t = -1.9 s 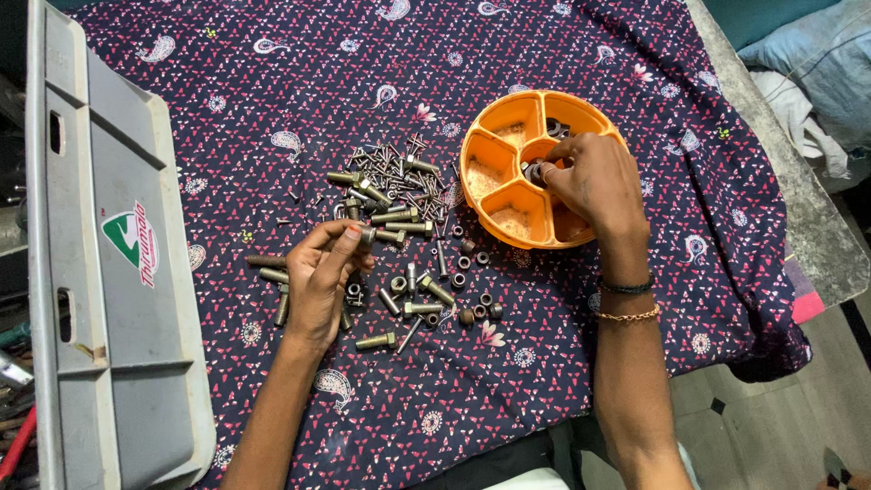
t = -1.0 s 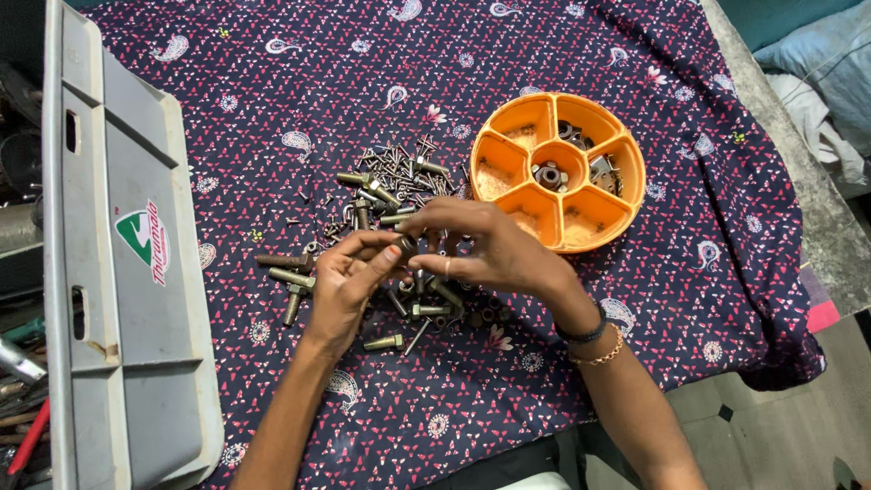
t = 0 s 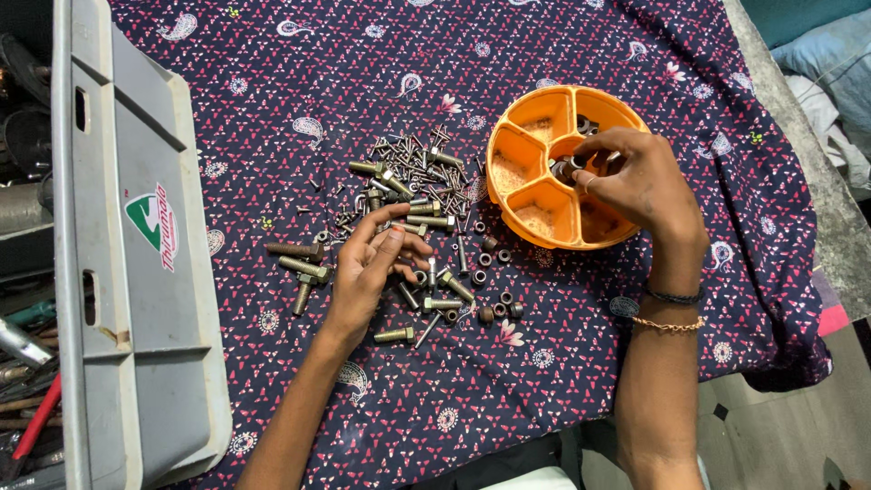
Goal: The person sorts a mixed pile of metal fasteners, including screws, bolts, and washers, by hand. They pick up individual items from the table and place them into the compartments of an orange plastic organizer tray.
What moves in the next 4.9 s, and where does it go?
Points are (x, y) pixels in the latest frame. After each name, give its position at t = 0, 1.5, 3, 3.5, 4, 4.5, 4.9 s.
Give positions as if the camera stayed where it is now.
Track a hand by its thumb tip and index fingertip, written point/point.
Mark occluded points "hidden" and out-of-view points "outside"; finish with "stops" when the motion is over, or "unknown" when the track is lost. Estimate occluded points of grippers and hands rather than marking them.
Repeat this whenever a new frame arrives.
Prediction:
rusty cap nut: (486, 314) (507, 315) (593, 156) (590, 163) hidden hidden hidden
left hand: (397, 230)/(410, 208) (486, 333)/(477, 305) (501, 327)/(501, 312) (500, 327)/(500, 314) (451, 280)/(450, 274) (403, 253)/(405, 244) (406, 255)/(406, 246)
right hand: (579, 177)/(580, 151) (513, 338)/(507, 295) (591, 168)/(588, 149) (593, 164)/(590, 149) (577, 233)/(573, 219) (487, 263)/(484, 232) (483, 277)/(480, 250)

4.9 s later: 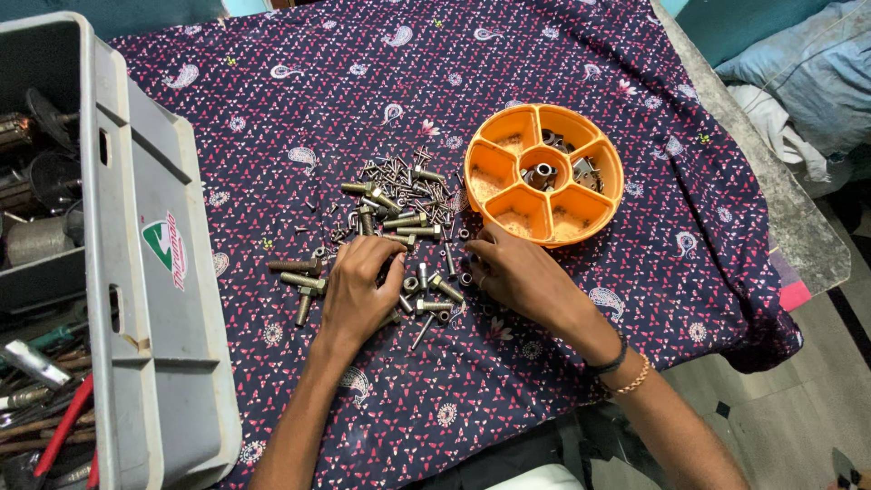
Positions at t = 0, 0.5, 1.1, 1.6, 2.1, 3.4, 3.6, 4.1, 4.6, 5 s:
dark brown hex nut: (472, 253) (540, 145) (534, 157) (525, 168) stops
steel hex nut: (465, 279) (465, 279) (465, 279) (465, 279) (462, 282) (545, 177) hidden hidden hidden hidden
right hand: (471, 274)/(467, 249) (540, 149)/(540, 125) (538, 158)/(544, 124) (547, 150)/(547, 128) (466, 300)/(451, 272) (566, 189)/(542, 174) (557, 204)/(535, 177) (565, 213)/(537, 180) (547, 220)/(521, 184) (547, 225)/(511, 175)

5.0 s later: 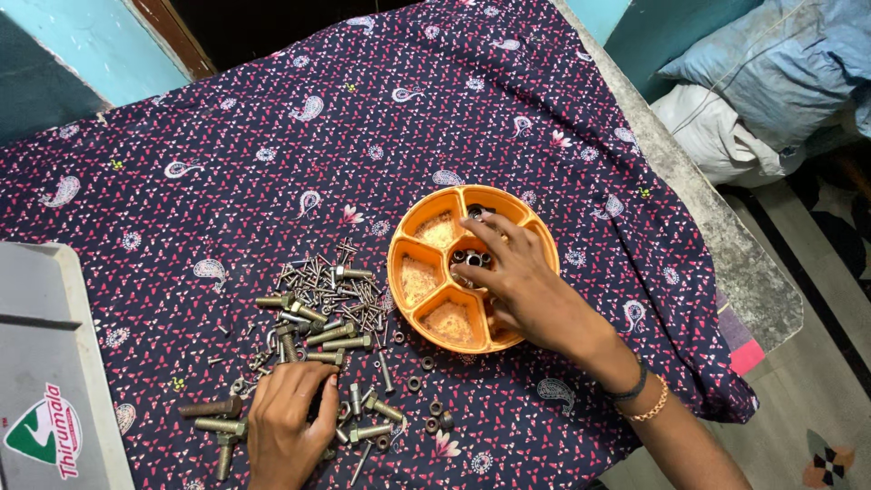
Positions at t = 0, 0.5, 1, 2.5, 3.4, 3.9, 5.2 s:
left hand: (331, 380)/(330, 368) (332, 382)/(330, 368) (332, 383)/(331, 370) (463, 307)/(466, 283) (404, 251)/(414, 239) (404, 255)/(415, 242) (287, 417)/(289, 404)
right hand: (493, 316)/(448, 268) (478, 283)/(452, 272) (493, 282)/(457, 268) (472, 323)/(466, 294) (478, 289)/(460, 268) (473, 290)/(462, 275) (464, 440)/(458, 406)

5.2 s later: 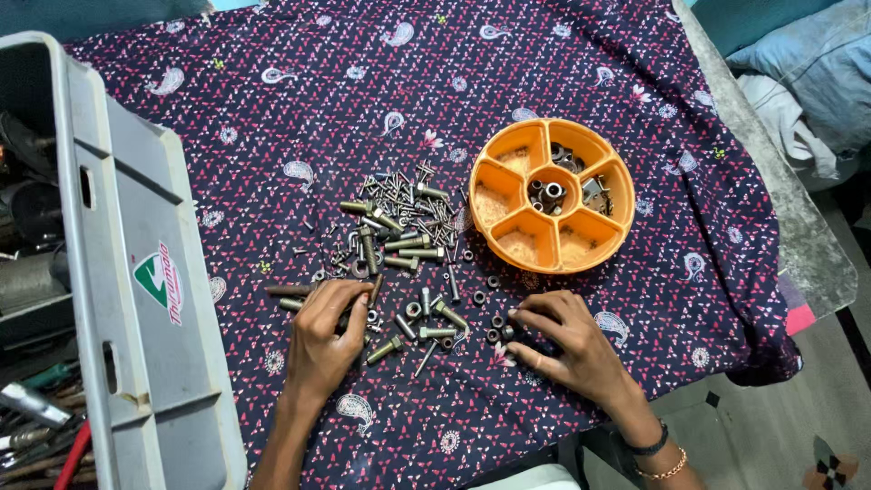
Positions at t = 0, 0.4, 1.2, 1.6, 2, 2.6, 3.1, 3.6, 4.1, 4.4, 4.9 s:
dark domed nut: (508, 332) (517, 336) (530, 328) (572, 199) (551, 201) hidden hidden hidden hidden hidden hidden
steel hex nut: (446, 343) (446, 343) (446, 343) (446, 343) (446, 343) (446, 343) (446, 343) (446, 343) (438, 346) (439, 339) (545, 189)
left hand: (360, 299)/(363, 287) (306, 285)/(316, 272) (311, 279)/(320, 267) (317, 280)/(326, 268) (322, 279)/(330, 268) (323, 280)/(330, 270) (256, 277)/(259, 263) (272, 269)/(269, 245) (291, 270)/(291, 253) (299, 273)/(299, 253) (304, 273)/(302, 256)
right hand: (516, 347)/(515, 315) (516, 350)/(521, 331) (529, 340)/(533, 317) (577, 206)/(581, 189) (554, 203)/(559, 193) (582, 185)/(583, 178) (516, 324)/(511, 292) (506, 334)/(498, 299) (464, 376)/(434, 354) (452, 367)/(433, 349) (550, 200)/(549, 179)

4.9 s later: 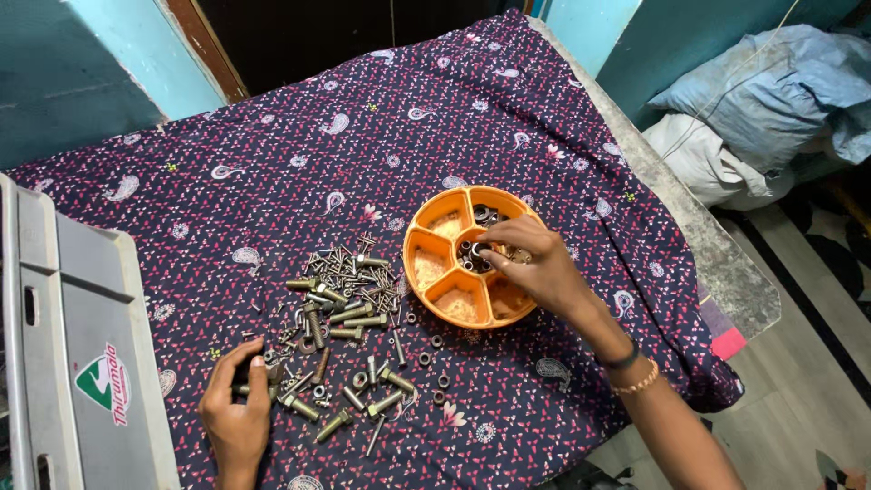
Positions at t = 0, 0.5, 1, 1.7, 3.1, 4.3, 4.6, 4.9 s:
left hand: (256, 359)/(254, 341) (262, 357)/(258, 342) (263, 360)/(262, 344) (264, 361)/(263, 347) (263, 357)/(266, 346) stops
right hand: (485, 258)/(481, 238) (463, 261)/(461, 250) (480, 268)/(463, 250) (484, 271)/(463, 253) (471, 259)/(459, 244) (500, 259)/(483, 226) (525, 277)/(498, 258) (514, 288)/(490, 261)

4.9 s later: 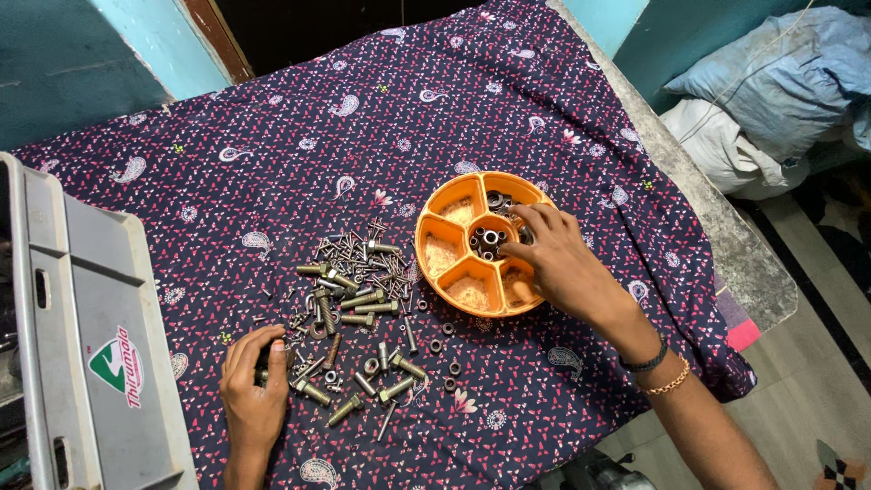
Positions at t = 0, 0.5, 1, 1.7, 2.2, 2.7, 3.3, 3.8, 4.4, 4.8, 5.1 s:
left hand: (277, 343)/(276, 332) (278, 344)/(277, 332) (277, 343)/(276, 331) (276, 342)/(275, 330) (278, 341)/(277, 329) (277, 341)/(277, 329) (276, 342)/(275, 331) (275, 343)/(274, 332) (273, 347)/(272, 335) (267, 351)/(266, 336) (357, 383)/(360, 364)
right hand: (524, 274)/(500, 247) (526, 276)/(501, 245) (523, 280)/(494, 253) (528, 228)/(478, 226) (516, 234)/(475, 226) (504, 232)/(481, 223) (499, 235)/(480, 222) (494, 238)/(468, 230) (448, 325)/(420, 313) (450, 389)/(444, 339) (470, 392)/(442, 365)

